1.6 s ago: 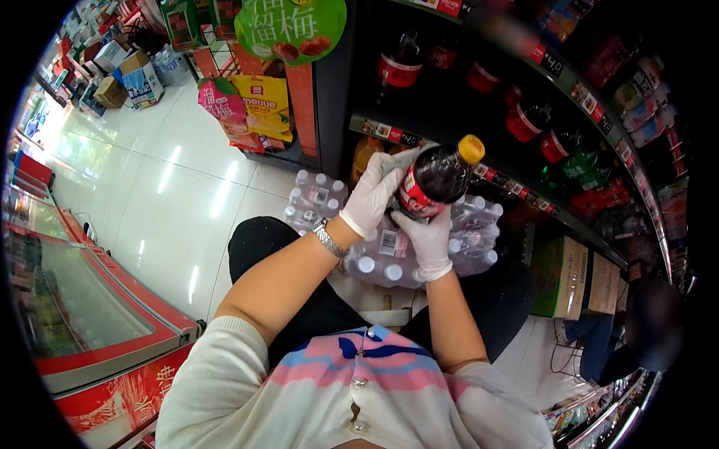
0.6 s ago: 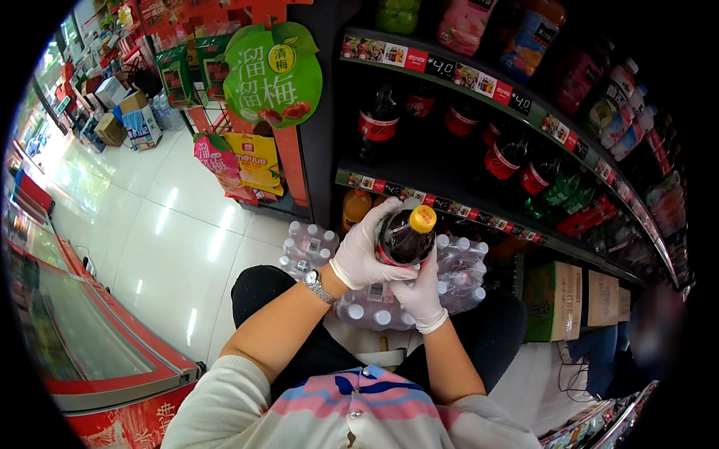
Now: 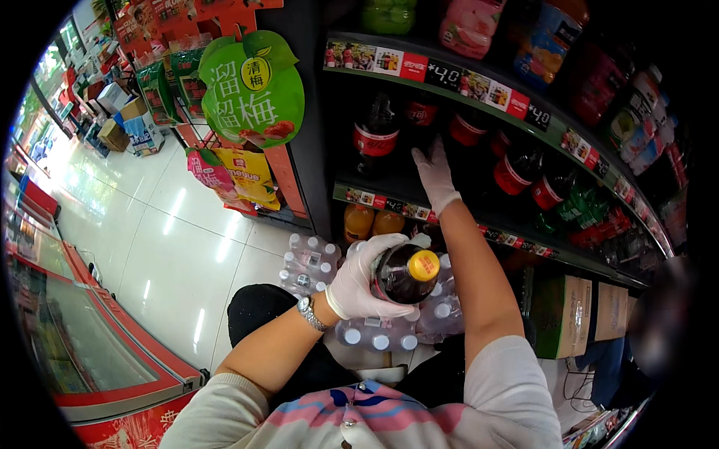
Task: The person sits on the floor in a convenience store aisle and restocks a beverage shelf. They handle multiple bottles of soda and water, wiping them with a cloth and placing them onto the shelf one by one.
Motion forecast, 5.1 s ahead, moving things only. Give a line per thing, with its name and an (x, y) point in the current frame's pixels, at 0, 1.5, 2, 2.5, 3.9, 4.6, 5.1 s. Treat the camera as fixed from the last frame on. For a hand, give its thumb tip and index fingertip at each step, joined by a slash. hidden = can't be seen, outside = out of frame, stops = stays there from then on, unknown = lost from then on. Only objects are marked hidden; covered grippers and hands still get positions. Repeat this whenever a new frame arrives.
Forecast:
cola bottle with yellow cap: (401, 276) (411, 283) (413, 274) (422, 278) (458, 271) (422, 145) (419, 144)
gray-green cloth: hidden hidden hidden (391, 273) (395, 272) (377, 250) (374, 253)
left hand: (407, 312)/(402, 240) (412, 314)/(410, 243) (415, 312)/(410, 237) (400, 267)/(393, 252) (384, 253)/(392, 241) (355, 234)/(367, 230) (354, 237)/(369, 232)
right hand: (412, 149)/(436, 133) (411, 155)/(417, 135) (420, 288)/(440, 237) (445, 272)/(457, 242) (518, 263)/(509, 244) (432, 95)/(435, 90) (428, 110)/(444, 95)

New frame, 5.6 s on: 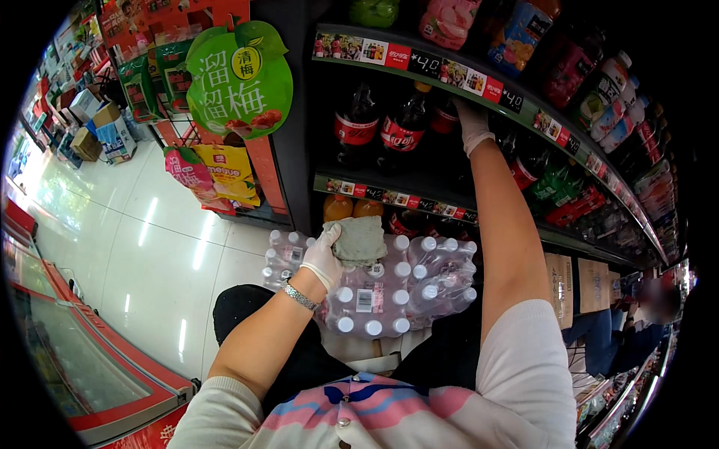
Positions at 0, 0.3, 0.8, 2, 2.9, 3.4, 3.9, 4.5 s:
gray-green cloth: (358, 240) (361, 240) (361, 240) (369, 239) (374, 238) (446, 259) (412, 300) (401, 269)
cola bottle with black cap: (445, 119) (447, 122) hidden (447, 143) (451, 148) stops
cola bottle with black cap: (504, 152) (504, 152) (504, 152) (504, 152) (498, 175) (472, 274) (438, 337) (473, 288)
left hand: (337, 225)/(350, 221) (338, 226)/(352, 221) (341, 230)/(352, 225) (346, 224)/(359, 218) (360, 230)/(368, 223) (449, 289)/(454, 251) (431, 286)/(438, 298) (393, 252)/(411, 248)
right hand: (449, 93)/(459, 82) (447, 85)/(457, 72) (434, 83)/(440, 64) (453, 108)/(463, 101) (507, 147)/(511, 139) (487, 246)/(488, 235) (509, 319)/(490, 308) (524, 304)/(525, 289)

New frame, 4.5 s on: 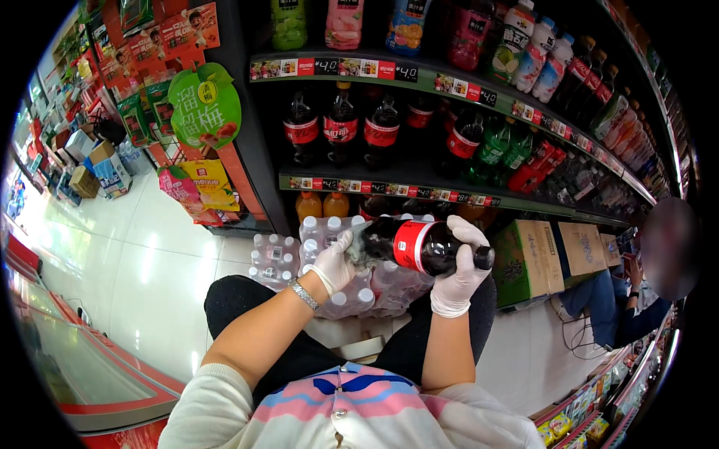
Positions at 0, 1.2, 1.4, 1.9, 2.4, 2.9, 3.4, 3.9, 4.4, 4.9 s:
gray-green cloth: (358, 245) (353, 231) (346, 232) (340, 227) (327, 267) (312, 279) (317, 270) (362, 215) (363, 213) (379, 226)
cola bottle with black cap: (418, 246) (424, 137) stops
cola bottle with black cap: (463, 143) (463, 143) (463, 143) (463, 143) (463, 143) (463, 143) (463, 143) (459, 144) (469, 157) (405, 250)
left hand: (347, 229)/(366, 226) (330, 220)/(342, 216) (325, 222)/(335, 217) (316, 217)/(330, 213) (295, 260)/(312, 249) (278, 274)/(298, 261) (282, 263)/(303, 249) (333, 202)/(351, 199) (343, 198)/(359, 197) (379, 234)/(389, 208)
right hand: (462, 246)/(458, 232) (430, 110)/(447, 101) (422, 172)/(424, 156) outside (494, 438)/(503, 437) unknown

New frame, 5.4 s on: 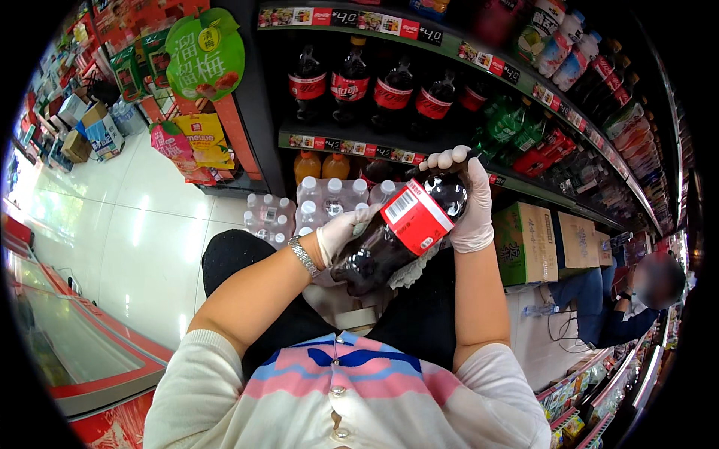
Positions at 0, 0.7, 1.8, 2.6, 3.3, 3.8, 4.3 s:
gray-green cloth: (409, 269) hidden hidden hidden (354, 169) (350, 148) (350, 154)
cola bottle with black cap: (413, 220) (406, 214) (375, 177) (372, 184) (343, 228) (368, 192) (360, 222)
left hand: (372, 199)/(400, 207) (385, 227)/(396, 224) (375, 207)/(362, 177) (352, 182)/(358, 163) (309, 137)/(350, 137) (357, 171)/(355, 137) (374, 198)/(384, 174)
right hand: (476, 159)/(459, 159) (446, 157)/(434, 155) (389, 183)/(407, 155) (372, 190)/(399, 162) (377, 218)/(332, 222) (379, 193)/(361, 182) (347, 224)/(355, 193)

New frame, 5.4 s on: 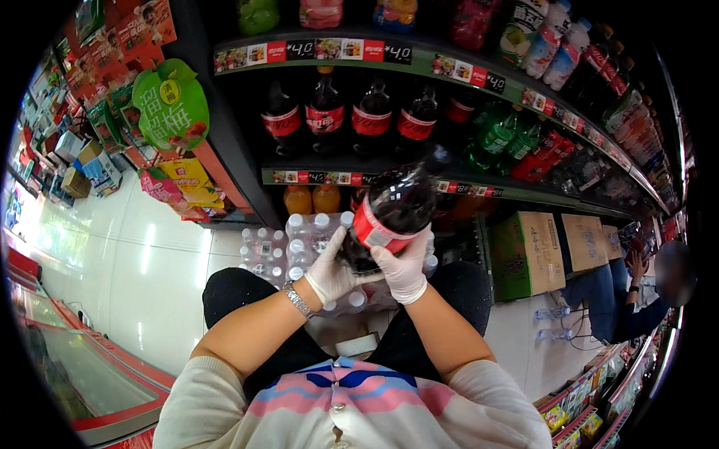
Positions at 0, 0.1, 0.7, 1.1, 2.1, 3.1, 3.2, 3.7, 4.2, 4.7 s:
gray-green cloth: hidden hidden (359, 239) (351, 227) (349, 230) (348, 228) (345, 225) (330, 211) (331, 205) (307, 210)
cola bottle with black cap: (384, 224) (382, 221) (415, 206) (463, 143) (456, 129) stops
peach juice bottle with pink label: (320, 11) (320, 11) (320, 11) (320, 11) (320, 11) (320, 11) (320, 11) (320, 11) outside (328, 198)
left hand: (340, 224)/(369, 227) (334, 221)/(363, 222) (342, 227)/(359, 222) (331, 217)/(348, 213) (328, 218)/(343, 216) (327, 217)/(342, 214) (326, 215)/(339, 210) (312, 207)/(322, 201) (317, 211)/(324, 201) (316, 224)/(310, 200)
right hand: (370, 251)/(408, 197) (368, 255)/(404, 192) (419, 209)/(464, 182) (460, 137)/(499, 127) (460, 100)/(479, 94) (468, 105)/(483, 98) (477, 113)/(490, 105) (363, 75)/(377, 31) outside (326, 233)/(348, 192)

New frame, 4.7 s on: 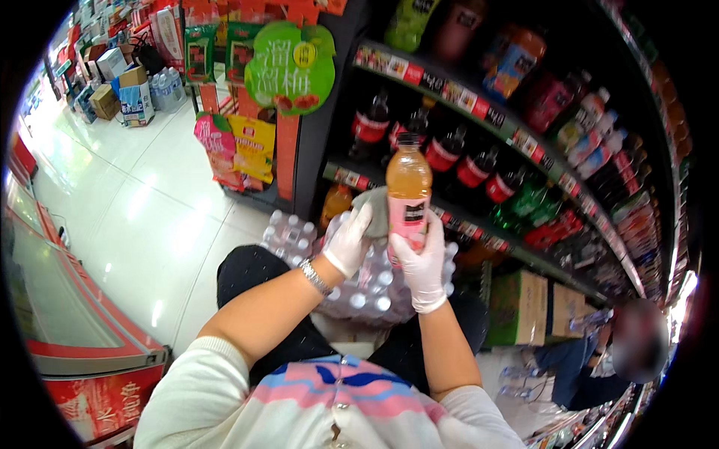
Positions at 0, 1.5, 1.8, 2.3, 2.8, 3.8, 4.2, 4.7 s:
gray-green cloth: (373, 211) (408, 239) (397, 206) (363, 233) (362, 221) (372, 218) (376, 219) (366, 198)
peach juice bottle with pink label: (409, 205) (434, 236) (379, 242) (401, 238) (407, 246) (406, 260) stops
green juice bottle: (412, 21) (412, 21) (412, 21) (412, 21) (412, 21) (412, 21) (419, 12) (426, 166)
left hand: (378, 225)/(377, 203) (404, 281)/(414, 241) (350, 206)/(371, 197) (358, 228)/(364, 216) (341, 209)/(350, 205) (357, 207)/(365, 204) (362, 221)/(365, 208) (353, 195)/(367, 184)
right hand: (393, 234)/(418, 207) (425, 256)/(424, 235) (365, 270)/(384, 242) (395, 255)/(399, 246) (391, 263)/(412, 257) (417, 70)/(448, 45) (401, 24)/(444, 4) (411, 193)/(428, 168)

